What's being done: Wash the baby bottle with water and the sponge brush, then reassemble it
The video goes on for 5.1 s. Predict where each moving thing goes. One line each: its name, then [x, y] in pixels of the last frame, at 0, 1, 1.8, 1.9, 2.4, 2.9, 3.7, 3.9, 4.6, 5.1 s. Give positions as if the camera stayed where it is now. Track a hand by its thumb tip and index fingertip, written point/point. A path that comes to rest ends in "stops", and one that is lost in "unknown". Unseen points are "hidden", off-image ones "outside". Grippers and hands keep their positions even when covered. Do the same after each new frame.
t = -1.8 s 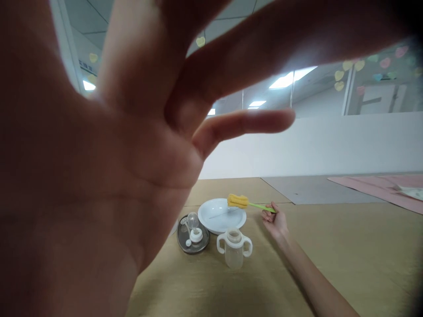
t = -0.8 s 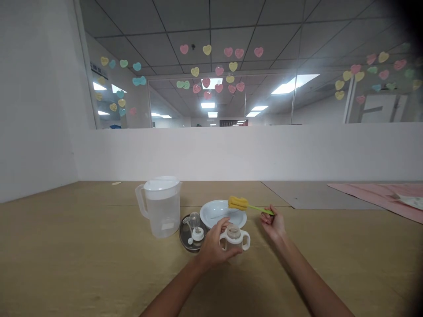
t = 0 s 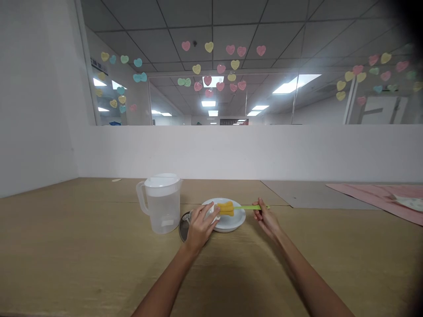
yellow sponge brush with green handle: [241, 208] [251, 225] stops
clear baby bottle with white handles: [206, 217] [230, 236] [231, 240] stops
thin wire cleaning brush: [225, 212] [225, 212] [225, 212] [225, 212] [225, 212] [230, 213] [217, 202] [217, 202] [215, 203] [217, 200]
clear silicone nipple: [187, 217] [187, 217] hidden hidden hidden [198, 204] [214, 215] stops
left hand: [216, 220]/[220, 209] [233, 246]/[230, 225] [208, 216]/[210, 212] [198, 211]/[199, 214] [193, 221]/[192, 226] [192, 209]/[193, 203] [215, 218]/[219, 216] stops
right hand: [258, 199]/[253, 205] [249, 216]/[250, 221] [241, 214]/[238, 210] [242, 214]/[239, 211] [245, 211]/[245, 213] [255, 204]/[256, 207] [220, 182]/[216, 187] [218, 187]/[215, 192] [218, 188]/[214, 193] [224, 183]/[219, 185]

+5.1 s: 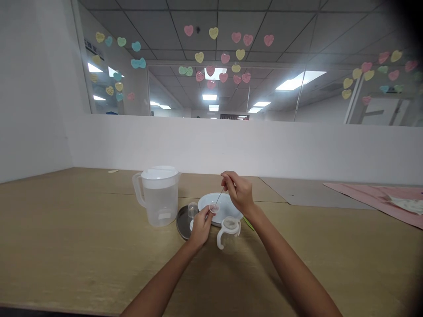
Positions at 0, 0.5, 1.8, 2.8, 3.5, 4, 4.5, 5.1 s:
thin wire cleaning brush: [219, 195] [213, 201] [228, 178] hidden [216, 212] [216, 212] hidden hidden
clear silicone nipple: [214, 209] [214, 211] [214, 215] [211, 203] hidden hidden [194, 211] [200, 207]
white screw collar ring: [192, 225] [192, 225] [192, 225] hidden hidden [198, 222] [195, 212] [201, 208]
bottle straw with white weight ball: hidden hidden hidden hidden hidden [231, 195] [223, 203] [228, 227]
left hand: [214, 211]/[217, 213] [214, 212]/[217, 215] [217, 215]/[219, 218] [211, 209]/[210, 207] [197, 217]/[200, 214] [192, 216]/[194, 211] [189, 207]/[189, 206] [196, 209]/[195, 202]
right hand: [225, 178]/[220, 179] [209, 188]/[207, 197] [245, 167]/[239, 171] [213, 209]/[212, 209] [230, 216]/[227, 216] [225, 189]/[223, 188] [220, 199]/[213, 190] [227, 219]/[222, 211]

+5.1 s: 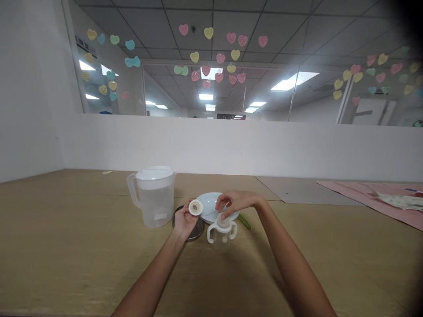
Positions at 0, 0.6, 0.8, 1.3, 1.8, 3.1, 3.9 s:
white screw collar ring: [196, 208] [203, 202] [201, 203] [201, 204] [198, 206] [199, 208] [200, 203]
left hand: [192, 208]/[190, 202] [198, 204]/[200, 199] stops
right hand: [222, 217]/[217, 211] [202, 199]/[204, 198] [200, 200]/[203, 199] [203, 203]/[203, 202] [199, 203]/[200, 202] [200, 206]/[206, 209] [203, 202]/[202, 201]

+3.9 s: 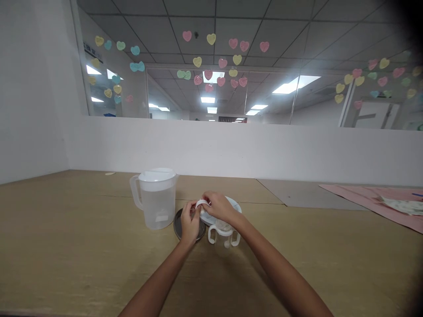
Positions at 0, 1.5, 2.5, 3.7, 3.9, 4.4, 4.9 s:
clear silicone nipple: [202, 206] [205, 206] [224, 217] stops
white screw collar ring: [202, 205] [200, 207] [224, 223] stops
left hand: [200, 206]/[201, 204] [199, 205]/[198, 198] [228, 237]/[220, 211] stops
right hand: [204, 204]/[203, 203] [203, 202]/[201, 203] [230, 211]/[220, 219] [221, 213]/[222, 210] [223, 215]/[224, 213] [219, 214]/[220, 216] [216, 221]/[220, 218]

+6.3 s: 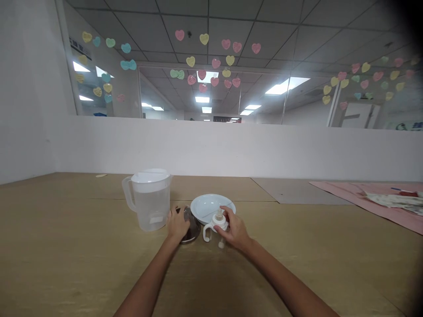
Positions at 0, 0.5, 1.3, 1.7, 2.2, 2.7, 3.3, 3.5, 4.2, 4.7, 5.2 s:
clear dome bottle cap: [186, 213] [209, 208] [218, 215] [218, 215] [219, 215] [235, 204] hidden hidden hidden hidden hidden
left hand: [187, 216]/[186, 207] [205, 215]/[203, 203] [217, 223]/[215, 209] [216, 224]/[215, 208] [220, 234]/[215, 209] [219, 233]/[216, 209] [219, 232]/[216, 210] [220, 233]/[211, 205] [224, 233]/[212, 205] [223, 232]/[210, 204] [223, 233]/[213, 206]
right hand: [216, 227]/[220, 209] [216, 226]/[220, 206] [215, 225]/[218, 206] [216, 226]/[218, 206] [217, 223]/[220, 206] [230, 213]/[239, 196] [224, 213]/[218, 217] [221, 214]/[218, 217] [215, 227]/[219, 219] [223, 225]/[217, 204] [231, 204]/[228, 204]

